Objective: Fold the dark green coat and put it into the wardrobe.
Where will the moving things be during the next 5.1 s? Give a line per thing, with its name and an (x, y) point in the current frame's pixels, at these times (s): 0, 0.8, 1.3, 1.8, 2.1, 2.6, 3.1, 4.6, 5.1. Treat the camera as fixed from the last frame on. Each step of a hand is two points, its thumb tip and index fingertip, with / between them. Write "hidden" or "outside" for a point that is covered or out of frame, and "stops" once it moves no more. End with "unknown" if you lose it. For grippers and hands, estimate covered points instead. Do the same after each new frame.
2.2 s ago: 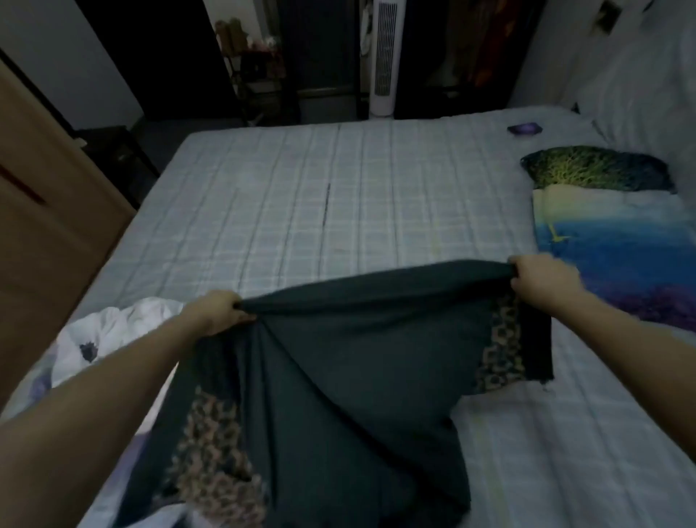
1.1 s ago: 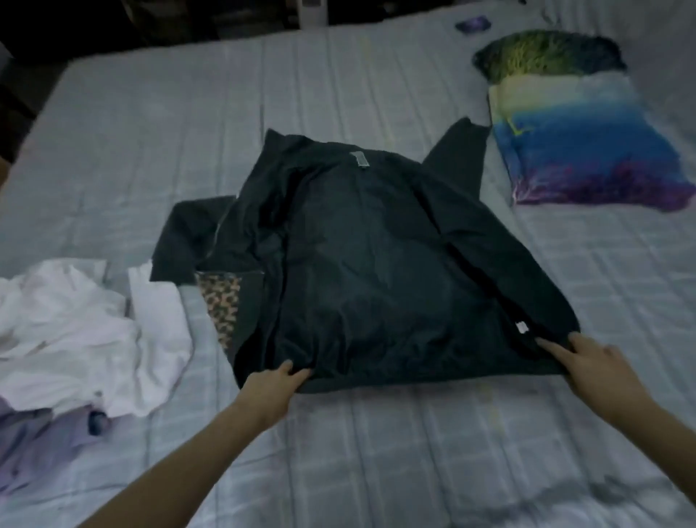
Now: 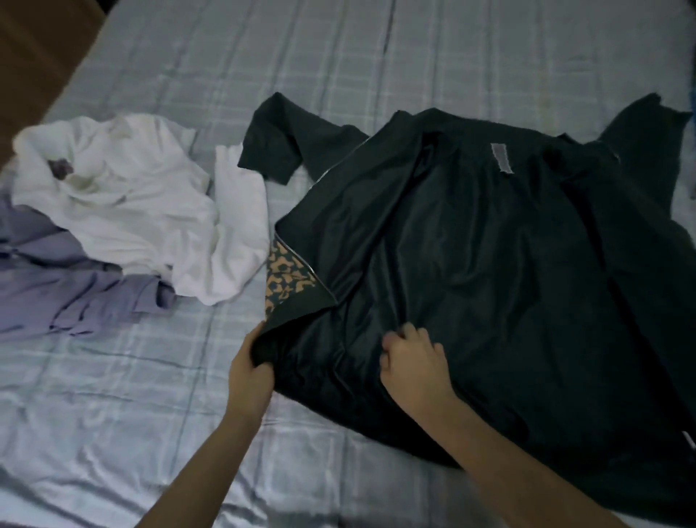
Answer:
dark green coat with patterned front: (473, 288) (508, 302) (522, 298) (522, 298) (522, 298) (482, 229) (473, 222) (566, 291) (547, 297)
left hand: (266, 368)/(268, 320) (412, 438)/(433, 403) (433, 405)/(437, 387) (418, 342)/(422, 314) (430, 210)/(434, 191) (335, 131)/(325, 133) (391, 144)/(403, 131) (624, 168)/(594, 173) (549, 156)/(566, 142)
right hand: (384, 350)/(385, 340) (507, 439)/(538, 423) (464, 461)/(462, 409) (467, 373)/(461, 340) (486, 270)/(482, 272) (477, 132)/(488, 132) (458, 96)/(478, 72) outside outside

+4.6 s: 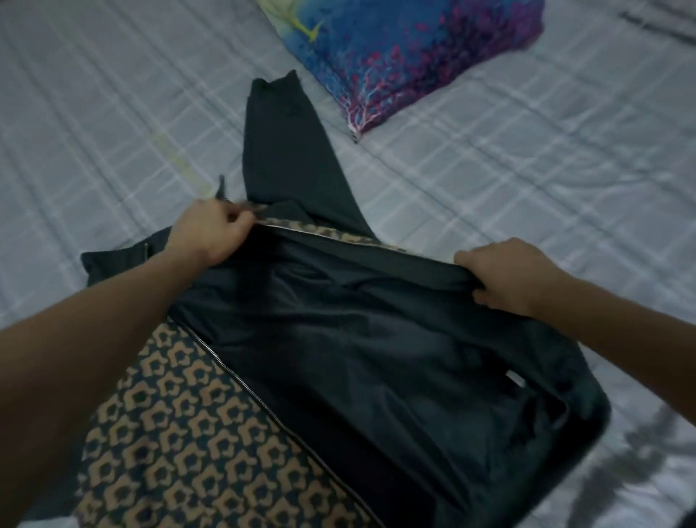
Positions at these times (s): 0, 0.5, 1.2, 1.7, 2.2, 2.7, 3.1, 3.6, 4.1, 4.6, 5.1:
dark green coat with patterned front: (310, 381) (314, 382) (266, 386) (262, 446) (261, 418) (249, 373) (257, 306) (241, 348) (219, 407) (248, 375) (230, 366)
left hand: (250, 210)/(245, 222) (192, 247)/(200, 212) (144, 300)/(130, 264) (258, 358)/(251, 325) (217, 335)/(202, 301) (211, 262)/(191, 239) (221, 250)/(191, 233) (324, 258)/(302, 235) (280, 366)/(252, 340) (157, 523)/(146, 495) outside
right hand: (471, 292)/(458, 270) (488, 281)/(460, 253) (495, 433)/(457, 392) outside (374, 442)/(379, 397) (252, 120)/(298, 131) (417, 20)/(401, 20) unknown

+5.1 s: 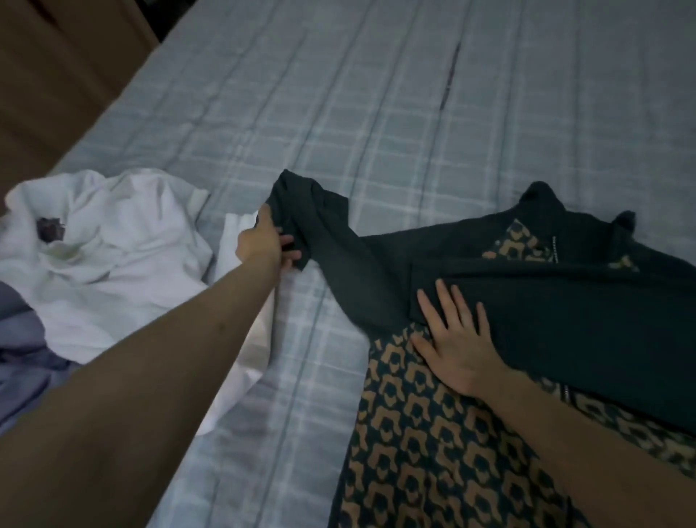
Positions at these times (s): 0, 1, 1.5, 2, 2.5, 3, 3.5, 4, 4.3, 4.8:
dark green coat with patterned front: (533, 376) (523, 374) (592, 384) (579, 409) (610, 421) (580, 404) (588, 384) (591, 389) (585, 405) (574, 412)
left hand: (268, 204)/(284, 231) (225, 207)/(215, 193) (427, 243)/(421, 198) (430, 291)/(418, 284) (509, 353)/(494, 279) (516, 312)/(507, 264) (529, 240)/(510, 222) (522, 247)/(546, 242) (531, 319)/(543, 311) (525, 308)/(499, 239)
right hand: (414, 331)/(423, 289) (401, 315)/(406, 277) (593, 130)/(564, 123) outside outside outside (676, 277)/(693, 253) (648, 272)/(653, 256) (650, 324)/(625, 315) (651, 327)/(658, 284)

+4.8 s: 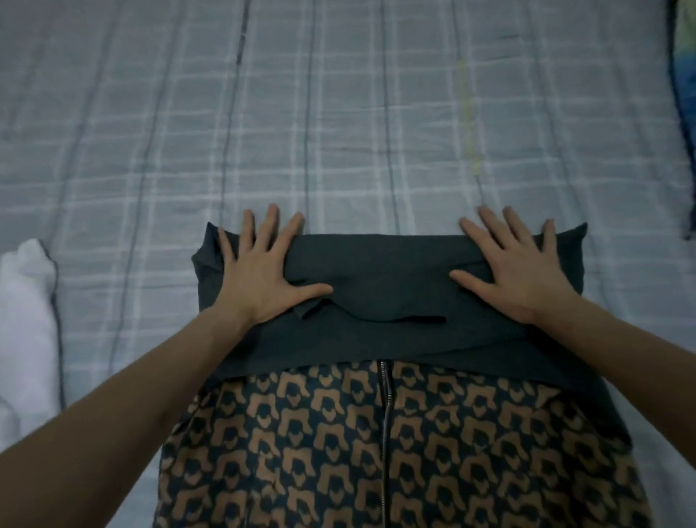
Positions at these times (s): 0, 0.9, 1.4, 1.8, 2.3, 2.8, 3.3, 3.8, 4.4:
dark green coat with patterned front: (391, 381) (400, 445) outside outside outside outside outside outside outside
left hand: (330, 286)/(299, 213) (235, 288)/(238, 264) outside (229, 487)/(238, 434) (236, 458)/(252, 431) outside outside/(233, 479) outside/(326, 479) outside/(404, 505)
right hand: (452, 272)/(464, 221) (550, 287)/(548, 275) outside (538, 517)/(529, 445) (573, 474)/(562, 439) outside outside/(582, 470) outside/(547, 459) outside/(566, 507)

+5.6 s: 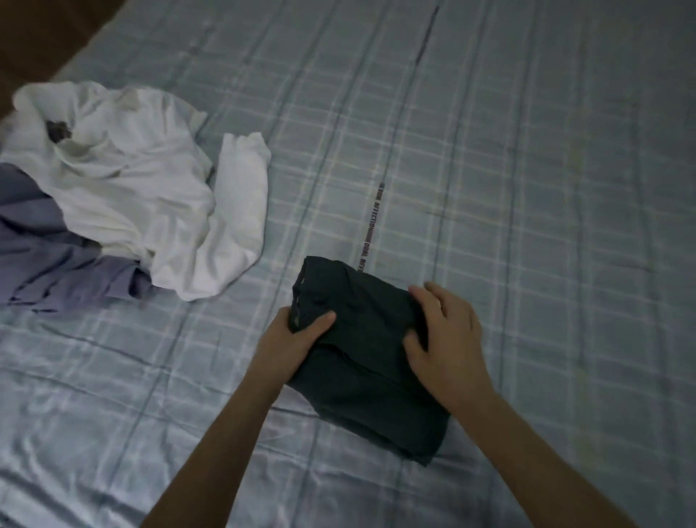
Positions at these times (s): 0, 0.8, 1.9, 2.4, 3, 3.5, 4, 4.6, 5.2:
dark green coat with patterned front: (370, 354) (383, 361) (405, 363) hidden hidden hidden hidden hidden hidden
left hand: (336, 314)/(318, 310) (379, 330)/(385, 291) (357, 333)/(360, 304) unknown
right hand: (408, 330)/(412, 290) (421, 348)/(451, 313) (481, 358)/(484, 325) unknown

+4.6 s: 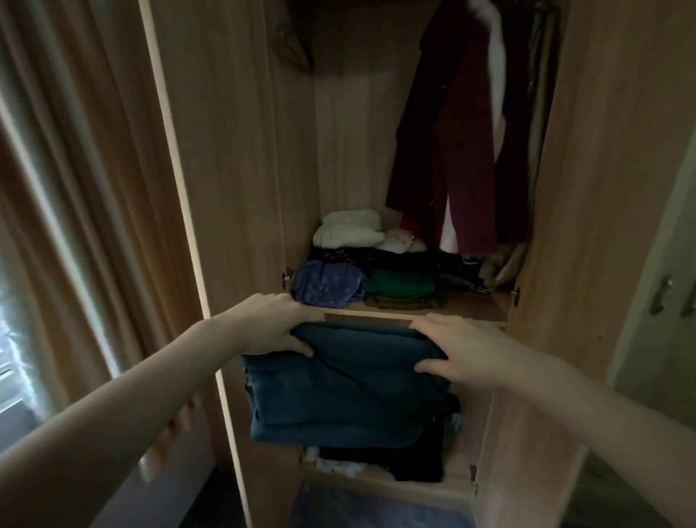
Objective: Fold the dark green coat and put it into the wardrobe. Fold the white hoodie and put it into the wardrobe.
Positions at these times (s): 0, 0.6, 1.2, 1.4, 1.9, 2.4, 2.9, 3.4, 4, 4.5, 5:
dark green coat with patterned front: (346, 383) (341, 292) (334, 271) (335, 273) (334, 284) (334, 284) (334, 284) (334, 284) (334, 284) hidden hidden
left hand: (320, 349)/(332, 330) (326, 271)/(333, 266) (325, 250)/(329, 249) (321, 251)/(325, 246) (339, 269)/(337, 262) (337, 270)/(335, 266) (346, 263)/(340, 253) (354, 278)/(354, 262) (441, 343)/(452, 321) outside unknown
right hand: (409, 366)/(402, 334) (375, 279)/(374, 268) (360, 254)/(360, 250) (357, 255)/(361, 251) (342, 273)/(351, 276) (340, 276)/(348, 280) (351, 261)/(357, 251) (366, 282)/(378, 270) (440, 348)/(469, 330) outside unknown

